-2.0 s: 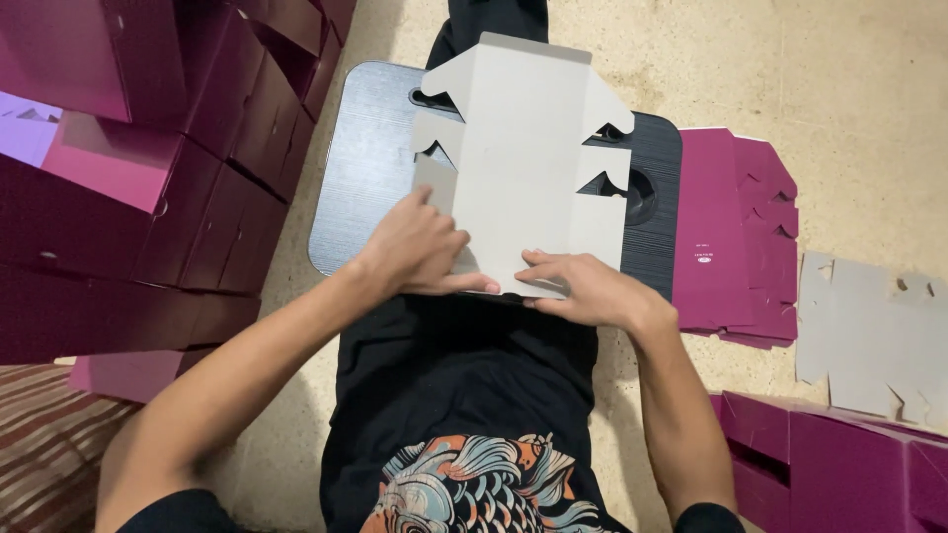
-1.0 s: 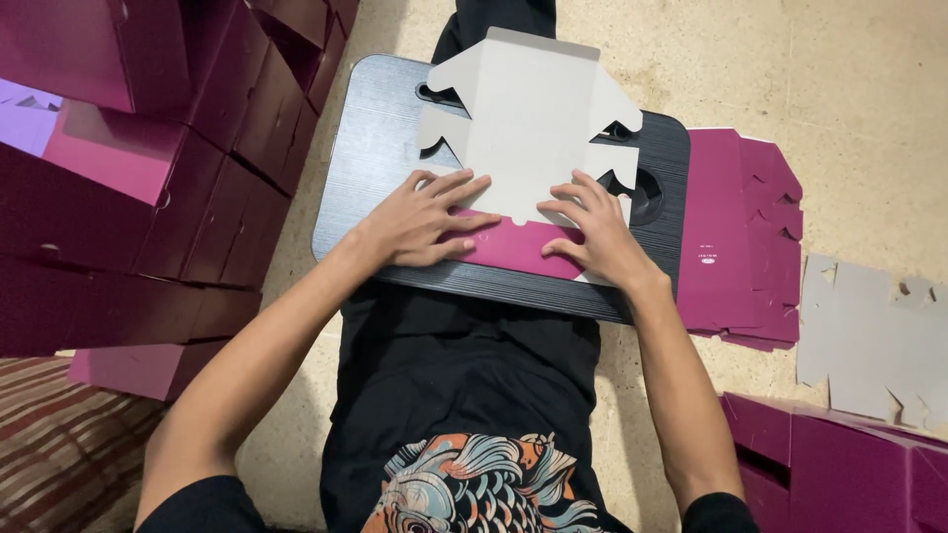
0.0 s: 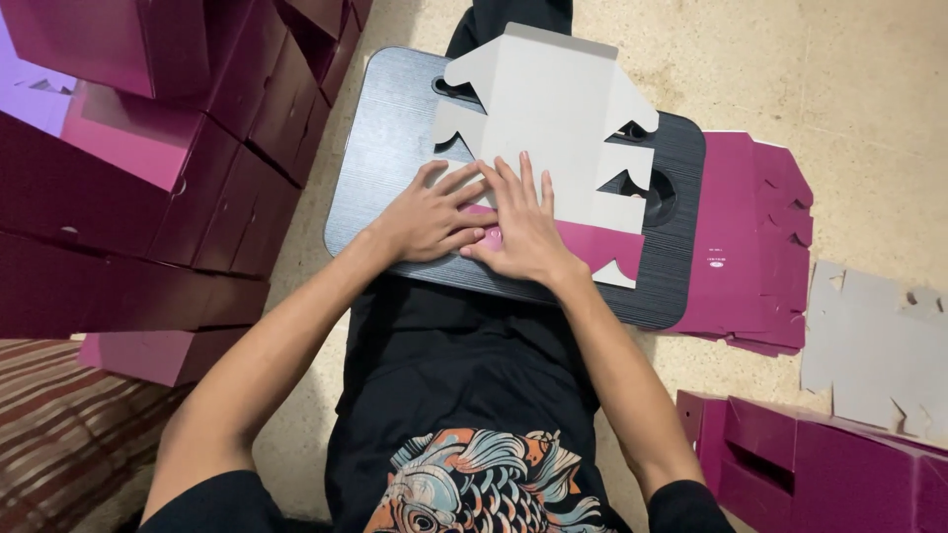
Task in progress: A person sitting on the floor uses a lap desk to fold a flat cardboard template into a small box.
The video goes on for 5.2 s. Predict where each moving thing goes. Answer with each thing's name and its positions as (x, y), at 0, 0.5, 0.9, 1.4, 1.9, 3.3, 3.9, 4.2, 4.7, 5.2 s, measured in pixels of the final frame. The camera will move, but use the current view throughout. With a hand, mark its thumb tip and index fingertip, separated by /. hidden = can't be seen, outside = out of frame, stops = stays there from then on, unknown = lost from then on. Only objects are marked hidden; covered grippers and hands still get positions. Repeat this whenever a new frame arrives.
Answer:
left hand: (480, 234)/(492, 222) (482, 235)/(493, 223) (482, 241)/(503, 221) (482, 253)/(506, 219) (481, 255)/(505, 219) (526, 261)/(504, 218) (501, 263)/(508, 208) (487, 264)/(506, 222) (458, 249)/(503, 216) (492, 241)/(533, 192)
right hand: (462, 256)/(482, 166) (460, 256)/(482, 166) (468, 257)/(503, 173) (499, 260)/(543, 186) (540, 267)/(588, 198) (572, 269)/(592, 219) (572, 270)/(589, 222) (572, 271)/(588, 221) (577, 271)/(589, 220) (597, 259)/(609, 229)

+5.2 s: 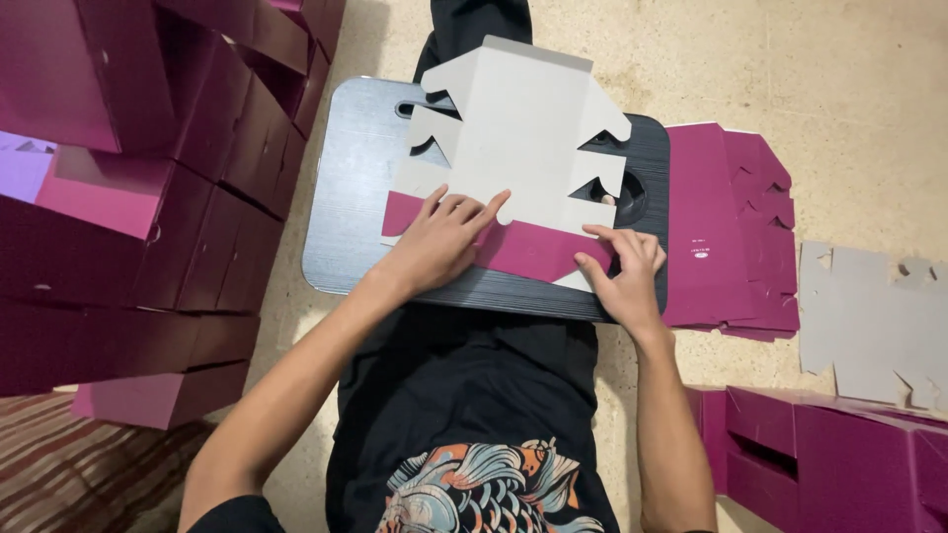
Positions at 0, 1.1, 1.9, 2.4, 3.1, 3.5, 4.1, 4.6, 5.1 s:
magenta and white cardboard box template: (512, 166) (566, 222) (565, 210) stops
left hand: (469, 248)/(503, 197) (403, 209)/(444, 212) (421, 329)/(435, 279) (431, 268)/(427, 257) (431, 257)/(434, 245) (433, 261)/(429, 250) (440, 260)/(423, 250) (457, 263)/(430, 247) (461, 263)/(457, 246)
right hand: (574, 257)/(583, 226) (464, 256)/(492, 203) (462, 261)/(487, 197) (482, 244)/(485, 200) (490, 245)/(488, 200) (461, 251)/(475, 183) (448, 267)/(466, 185) (457, 268)/(465, 196) (459, 266)/(465, 194)

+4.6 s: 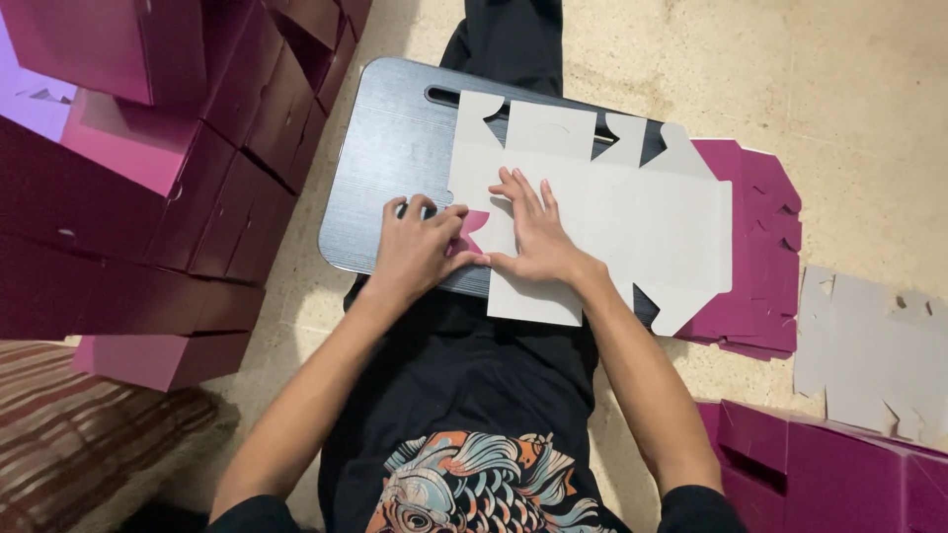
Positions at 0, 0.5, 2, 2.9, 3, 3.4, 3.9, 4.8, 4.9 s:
left hand: (479, 257)/(453, 238) (482, 257)/(479, 240) (457, 256)/(462, 241) (452, 254)/(464, 223) (439, 246)/(463, 214) (470, 139)/(470, 129) (502, 118)/(487, 86) (529, 233)/(483, 171) (530, 233)/(483, 173)
right hand: (477, 261)/(490, 190) (480, 260)/(490, 188) (479, 258)/(490, 194) (476, 255)/(495, 181) (479, 253)/(495, 181) (487, 223)/(508, 161) (458, 264)/(498, 173) (489, 134)/(522, 99) (470, 129)/(522, 91)

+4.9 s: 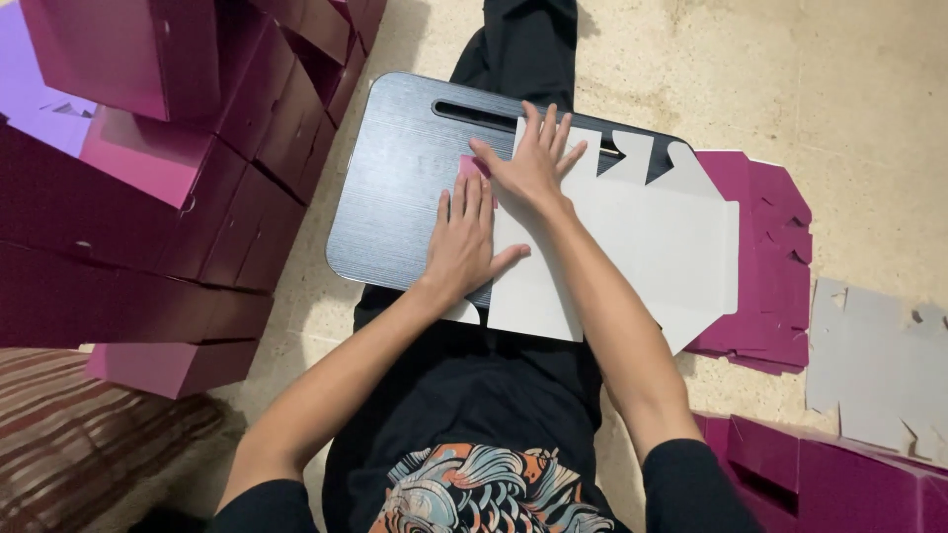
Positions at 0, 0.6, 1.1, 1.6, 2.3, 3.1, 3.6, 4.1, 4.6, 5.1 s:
left hand: (532, 246)/(485, 186) (528, 244)/(484, 186) (526, 248)/(484, 186) (532, 238)/(484, 173) (501, 213)/(467, 168) (506, 199)/(522, 158) (505, 301)/(529, 273) (506, 287)/(533, 263) (528, 265)/(521, 260) (535, 245)/(510, 264)
right hand: (472, 143)/(524, 106) (473, 158)/(522, 106) (494, 157)/(532, 104) (503, 162)/(534, 110) (547, 216)/(544, 176) (596, 349)/(604, 320) (614, 350)/(611, 319) (635, 349)/(625, 325) (624, 317)/(622, 295) (624, 293)/(631, 280)

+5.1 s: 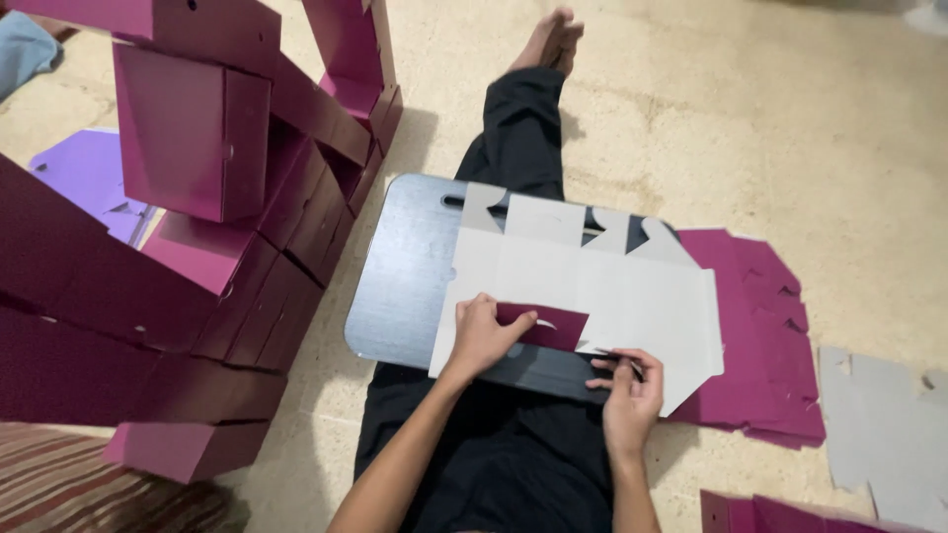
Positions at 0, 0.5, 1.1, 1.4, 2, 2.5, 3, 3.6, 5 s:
magenta and white cardboard box template: (587, 296) (592, 298) (594, 277) (589, 272) (588, 273) (585, 273) (586, 269) (555, 271) (544, 270)
left hand: (533, 318)/(511, 337) (537, 323)/(529, 328) (536, 306)/(533, 291) (531, 305)/(527, 290) (525, 307)/(512, 304) (522, 314)/(508, 312) (516, 311)/(516, 325) (519, 317)/(512, 332) (448, 358)/(451, 361)
right hand: (622, 361)/(627, 347) (612, 350)/(613, 318) (615, 328)/(614, 292) (611, 328)/(611, 291) (607, 326)/(606, 288) (597, 326)/(596, 288) (596, 330)/(580, 292) (566, 332)/(541, 305) (575, 324)/(554, 310)

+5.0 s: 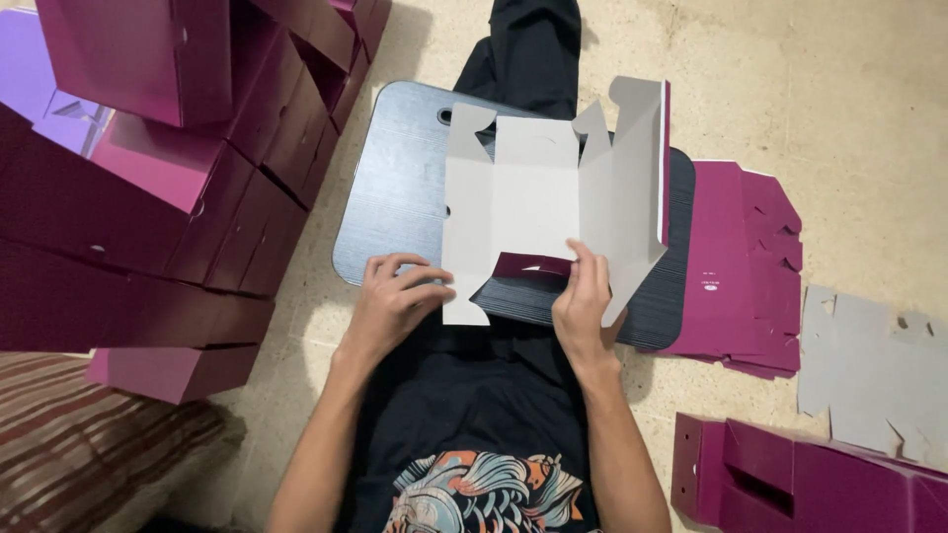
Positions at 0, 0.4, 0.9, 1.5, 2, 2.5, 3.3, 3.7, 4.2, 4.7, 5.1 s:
magenta and white cardboard box template: (555, 204) (563, 200) (569, 200) (460, 228) (467, 226) (540, 210) (522, 203) (534, 208) (516, 197) (527, 168) (527, 165)
left hand: (444, 292)/(447, 296) (499, 252)/(501, 247) (512, 257)/(516, 246) (552, 264)/(551, 242) (518, 235)/(522, 210) (518, 249)/(526, 206) (474, 268)/(470, 275) (520, 275)/(527, 273) (510, 252)/(508, 255) (518, 223)/(530, 219) (517, 216)/(529, 212)
right hand: (582, 265)/(561, 249) (573, 262)/(555, 253) (564, 269)/(542, 257) (522, 334)/(515, 309) (513, 327)/(491, 299) (590, 259)/(591, 233) (552, 286)/(549, 269) (556, 286)/(554, 274) (584, 291)/(577, 288) (606, 223)/(615, 209) (595, 220)/(601, 198)

